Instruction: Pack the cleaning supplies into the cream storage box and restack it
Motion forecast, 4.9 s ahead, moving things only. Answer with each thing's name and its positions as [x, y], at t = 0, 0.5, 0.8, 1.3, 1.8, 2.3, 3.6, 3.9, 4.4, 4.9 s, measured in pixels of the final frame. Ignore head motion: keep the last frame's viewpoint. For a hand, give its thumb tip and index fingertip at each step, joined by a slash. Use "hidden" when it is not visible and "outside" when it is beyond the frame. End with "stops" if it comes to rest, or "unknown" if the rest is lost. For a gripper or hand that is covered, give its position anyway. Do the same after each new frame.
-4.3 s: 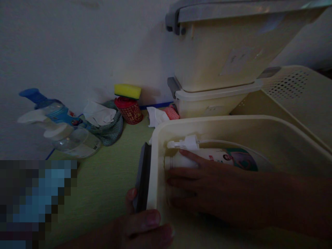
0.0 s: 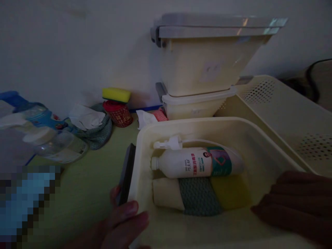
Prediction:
open cream storage box: hidden [213, 157] [209, 151] [207, 145] [216, 143] stops
gray-green cloth: [96, 133] [96, 133] [96, 133] [96, 133] [96, 133] [96, 133] [96, 128] [94, 128] [90, 140] [121, 144]
white paper wipe: [86, 118] [86, 118] [86, 118] [86, 118] [86, 118] [86, 118] [79, 127] [73, 130] [30, 140] outside

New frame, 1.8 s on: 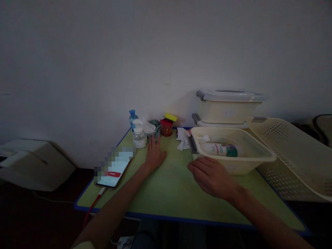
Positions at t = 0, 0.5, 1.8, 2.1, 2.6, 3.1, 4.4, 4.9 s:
clear pump soap bottle: [139, 138] [139, 138] [139, 138] [139, 138] [139, 138] [139, 135] [163, 142] [162, 142]
gray-green cloth: [155, 130] [155, 130] [157, 133] [157, 133] [159, 138] [172, 143] stops
white paper wipe: [148, 127] [148, 127] [151, 131] [151, 131] [149, 130] [144, 136] stops
left hand: [166, 150]/[160, 135] [165, 144]/[158, 134] [161, 144]/[162, 146] [158, 144]/[162, 144] [161, 140]/[161, 133] [143, 132]/[130, 127] [166, 144]/[162, 135] [163, 140]/[163, 136]
right hand: [194, 168]/[189, 169] [169, 156]/[168, 148] [169, 157]/[169, 150] [169, 157]/[168, 150] [169, 157]/[168, 150] [169, 157]/[168, 150] [167, 159]/[166, 154] [167, 158]/[168, 156]

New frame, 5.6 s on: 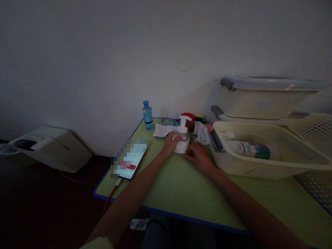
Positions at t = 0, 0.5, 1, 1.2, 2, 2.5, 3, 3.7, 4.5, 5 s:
left hand: [182, 134]/[180, 134] [174, 129]/[179, 134] [171, 128]/[183, 132] [170, 128]/[182, 131] [167, 128]/[180, 130] [167, 129]/[178, 131] [168, 130]/[181, 131] [169, 130]/[185, 132] [173, 131]/[187, 134] [173, 131]/[188, 134]
right hand: [184, 154]/[189, 155] [184, 153]/[189, 152] [187, 153]/[187, 148] [187, 151]/[187, 149] [187, 148]/[190, 155] [186, 149]/[186, 152] [186, 149]/[186, 150] [186, 152]/[188, 143] [184, 154]/[189, 136] [185, 154]/[189, 137]

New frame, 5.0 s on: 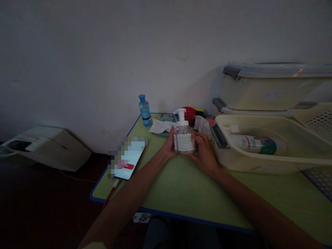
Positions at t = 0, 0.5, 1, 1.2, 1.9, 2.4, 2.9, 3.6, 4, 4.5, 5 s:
clear pump soap bottle: [184, 138] [184, 139] [184, 140] [185, 139] [185, 140] [184, 140] [183, 141] [185, 143] [185, 144] [184, 145] [185, 147]
left hand: [173, 127]/[189, 130] [173, 128]/[187, 129] [180, 129]/[186, 129] [178, 129]/[185, 129] [177, 128]/[184, 128] [175, 127]/[187, 128] [175, 126]/[186, 129] [178, 126]/[186, 132] [179, 127]/[185, 132] unknown
right hand: [186, 151]/[190, 134] [188, 150]/[186, 135] [186, 151]/[185, 135] [184, 151]/[192, 128] [187, 151]/[191, 128] [184, 153]/[192, 126] [182, 155]/[190, 127] [183, 152]/[189, 130] [184, 152]/[189, 130] [184, 154]/[189, 132] [185, 164]/[190, 131]

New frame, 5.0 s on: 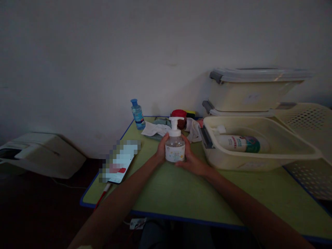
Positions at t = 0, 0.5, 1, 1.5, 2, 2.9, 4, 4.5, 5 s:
clear pump soap bottle: [175, 148] [171, 150] [173, 154] [238, 115] [244, 105] [238, 139] [239, 147] [239, 149] [243, 147]
right hand: [174, 164]/[180, 133] [176, 162]/[179, 134] [167, 170]/[180, 136] [221, 133]/[256, 88] [288, 91]/[271, 92] [264, 126]/[269, 135] [259, 141]/[253, 143] [261, 144]/[252, 143] [260, 133]/[255, 134]

